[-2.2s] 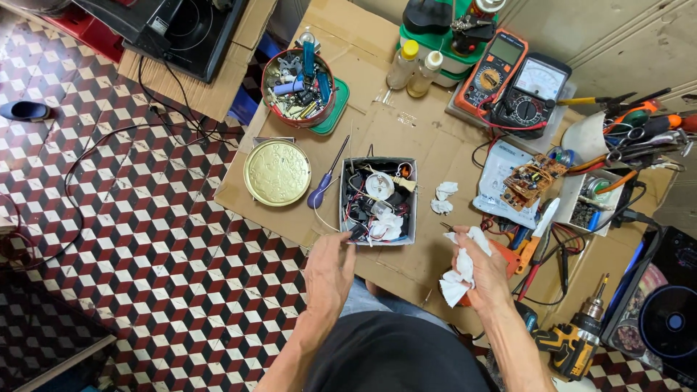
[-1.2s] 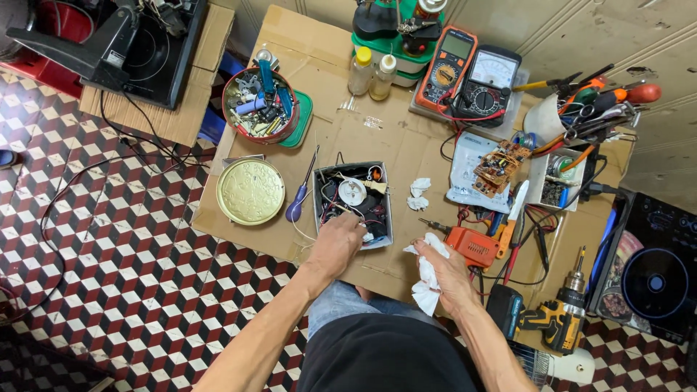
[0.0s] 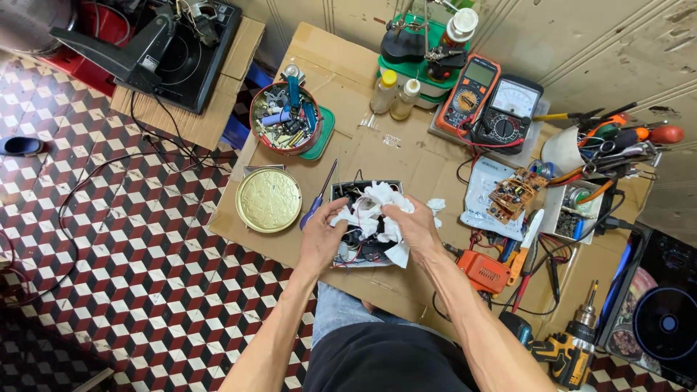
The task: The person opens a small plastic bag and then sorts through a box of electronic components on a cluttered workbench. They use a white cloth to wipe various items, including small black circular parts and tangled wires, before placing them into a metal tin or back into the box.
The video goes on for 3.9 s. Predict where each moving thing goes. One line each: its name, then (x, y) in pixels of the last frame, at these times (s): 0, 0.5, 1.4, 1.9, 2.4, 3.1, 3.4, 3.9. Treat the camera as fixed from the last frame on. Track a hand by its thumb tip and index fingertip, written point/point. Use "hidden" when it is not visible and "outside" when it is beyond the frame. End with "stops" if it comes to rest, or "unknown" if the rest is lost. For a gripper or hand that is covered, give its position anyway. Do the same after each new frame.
crumpled white cloth: (390, 218) (415, 222) (445, 240) (427, 199) (448, 238) (408, 297) (388, 309) (347, 275)
small white tissue piece: (355, 216) (347, 170) (374, 136) hidden hidden hidden hidden hidden
left hand: (347, 222)/(347, 201) (323, 175)/(329, 160) (365, 152)/(373, 138) (416, 175)/(412, 166) (351, 225)/(349, 215) (341, 262)/(335, 255) (333, 260)/(332, 257) (369, 200)/(364, 204)
right hand: (383, 209)/(381, 202) (415, 190)/(407, 195) (452, 211)/(455, 211) (444, 166)/(434, 166) (441, 220)/(447, 206) (397, 291)/(398, 279) (379, 300)/(383, 291) (343, 276)/(354, 255)

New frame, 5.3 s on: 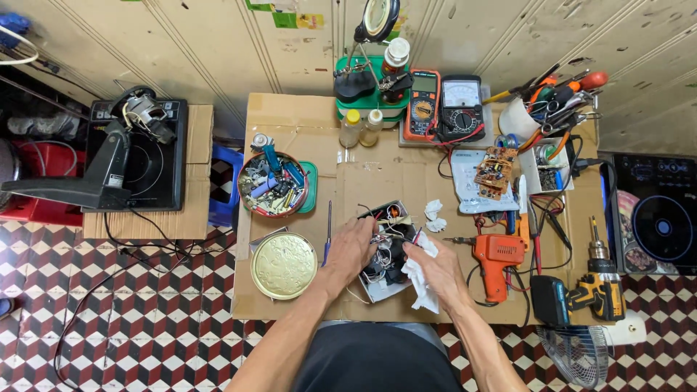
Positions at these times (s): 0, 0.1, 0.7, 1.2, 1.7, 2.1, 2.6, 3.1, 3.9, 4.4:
crumpled white cloth: (420, 272) (423, 271) (474, 226) (440, 218) (393, 245) (410, 263) (448, 263) (454, 213) (445, 259) (434, 274)
round white component with wires: (380, 234) (380, 235) (369, 197) (369, 175) (369, 160) (356, 156) stops
black rectangular capacitor with wires: hidden hidden hidden hidden hidden (385, 256) (416, 244) (429, 182) (400, 161) (400, 161)
small green circuit board with wires: hidden hidden hidden hidden hidden hidden hidden (369, 267) (364, 163) (355, 178)
left hand: (375, 248)/(374, 229) (377, 246)/(378, 217) (366, 187)/(363, 182) (362, 166)/(359, 169) (361, 162)/(360, 162) (360, 165)/(360, 171) (351, 197)/(354, 191) (380, 239)/(375, 227) (367, 170)/(368, 179) (336, 176)/(331, 171)
right hand: (407, 247)/(405, 247) (410, 246)/(407, 243) (476, 186)/(469, 189) (432, 190)/(438, 178) (381, 241)/(388, 223) (392, 251)/(400, 245) (432, 239)/(431, 238) (444, 179)/(442, 176) (432, 227)/(431, 227) (420, 247)/(420, 250)

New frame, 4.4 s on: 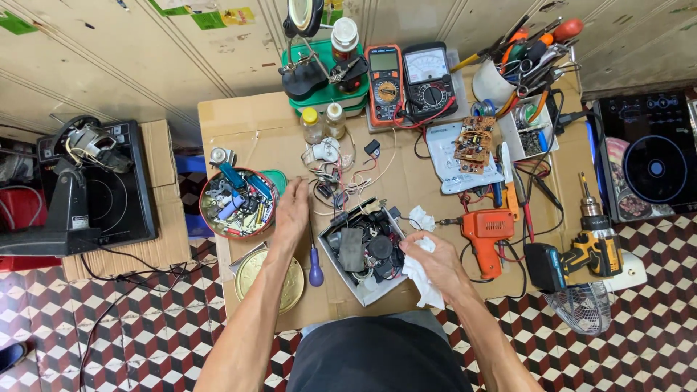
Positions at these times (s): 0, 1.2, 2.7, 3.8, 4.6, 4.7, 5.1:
crumpled white cloth: (423, 272) (431, 297) (414, 284) (441, 261) (420, 282) (412, 280) (431, 249)
flat dark gray sheet: (351, 248) (304, 185) stops
left hand: (303, 184)/(300, 178) (302, 198)/(290, 183) (348, 238)/(349, 236) (339, 257)/(343, 246) (329, 299)/(331, 287) (333, 294)/(335, 281) (328, 278)/(324, 264)
right hand: (404, 246)/(405, 248) (416, 270)/(417, 262) (371, 286)/(369, 281) (437, 265)/(449, 255) (409, 266)/(416, 250) (399, 268)/(407, 247) (424, 236)/(441, 218)

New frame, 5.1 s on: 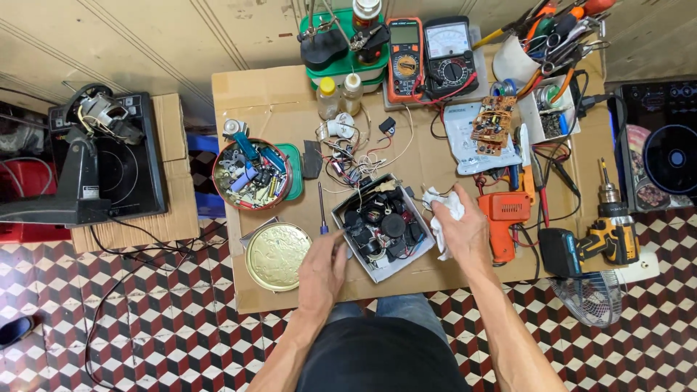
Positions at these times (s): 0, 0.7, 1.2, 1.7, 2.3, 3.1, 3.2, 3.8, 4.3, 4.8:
crumpled white cloth: (444, 219) (435, 247) (431, 247) (435, 243) (434, 242) (434, 250) stops
small black relay: hidden hidden (342, 209) (333, 195) (322, 178) stops
left hand: (340, 246)/(336, 233) (348, 217)/(359, 213) (334, 210)/(338, 203) (358, 230)/(353, 215) (348, 217)/(357, 212) (381, 254)/(372, 238) (371, 237)/(363, 230) (351, 212)/(341, 211) (399, 257)/(414, 224) (374, 249)/(375, 235)
right hand: (438, 205)/(455, 189) (423, 231)/(434, 217) (419, 231)/(427, 225) (427, 228)/(435, 224) (426, 229)/(433, 225) (425, 233)/(429, 233) (426, 233)/(431, 231) (425, 233)/(430, 233) (426, 232)/(430, 234) (429, 230)/(433, 230)

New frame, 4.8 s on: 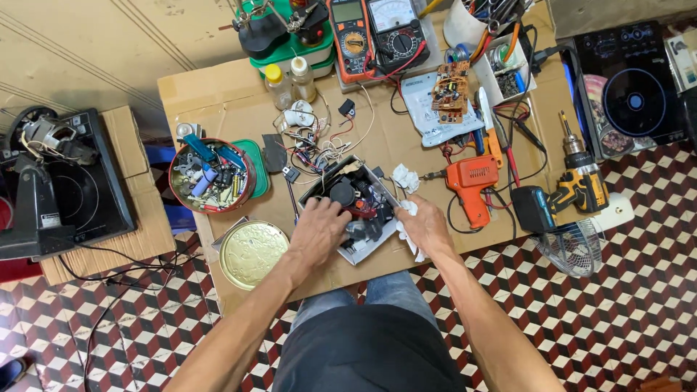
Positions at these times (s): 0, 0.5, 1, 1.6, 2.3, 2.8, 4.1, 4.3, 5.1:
crumpled white cloth: (407, 226) (407, 227) (410, 224) (408, 229) (384, 243) (393, 246) (402, 249) (403, 252) (419, 238)
white and green cardboard mask box: (351, 210) (354, 211) (350, 205) (348, 184) (325, 207) (330, 221) (333, 238) (331, 243) (354, 229)
left hand: (345, 238)/(344, 223) (330, 216)/(326, 204) (289, 210)/(285, 198) (305, 149)/(302, 156) (283, 179)/(284, 186) (281, 199)/(285, 205) (272, 215)/(288, 224) (270, 224)/(286, 223) (302, 234)/(288, 221)
right hand: (397, 210)/(401, 210) (397, 210)/(403, 208) (402, 203)/(395, 187) (395, 201)/(386, 207) (378, 207)/(371, 210) (387, 216)/(383, 218) (392, 214)/(387, 215) (393, 220)/(389, 223) (410, 220)/(412, 215)

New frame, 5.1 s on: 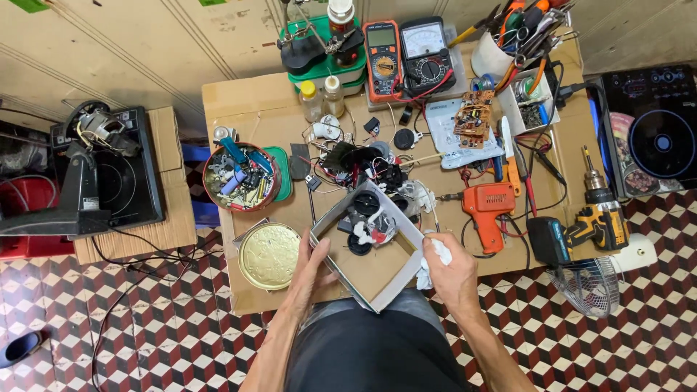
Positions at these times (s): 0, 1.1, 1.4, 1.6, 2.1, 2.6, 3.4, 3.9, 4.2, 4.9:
crumpled white cloth: (432, 261) (377, 263) (429, 262) (434, 266) (430, 262) (415, 263) (408, 258) stops
white and green cardboard mask box: (370, 245) (365, 237) (363, 233) (361, 228) (348, 235) (344, 237) (338, 228) stops
black circular disc: hidden (359, 242) (413, 231) (420, 233) (412, 239) hidden hidden hidden hidden hidden
left hand: (322, 244)/(308, 230) (331, 249)/(308, 226) (320, 244)/(309, 228) (317, 241)/(306, 224) (326, 243)/(323, 232) (345, 222)/(334, 216) (340, 213)/(322, 206) (345, 209)/(337, 202) (322, 198)/(336, 195) (366, 243)/(362, 215)
right hand: (425, 242)/(427, 238) (371, 254)/(374, 228) (419, 238)/(420, 220) (426, 237)/(423, 220) (419, 236)/(410, 228) (402, 245)/(386, 225) (395, 249)/(385, 231) stops

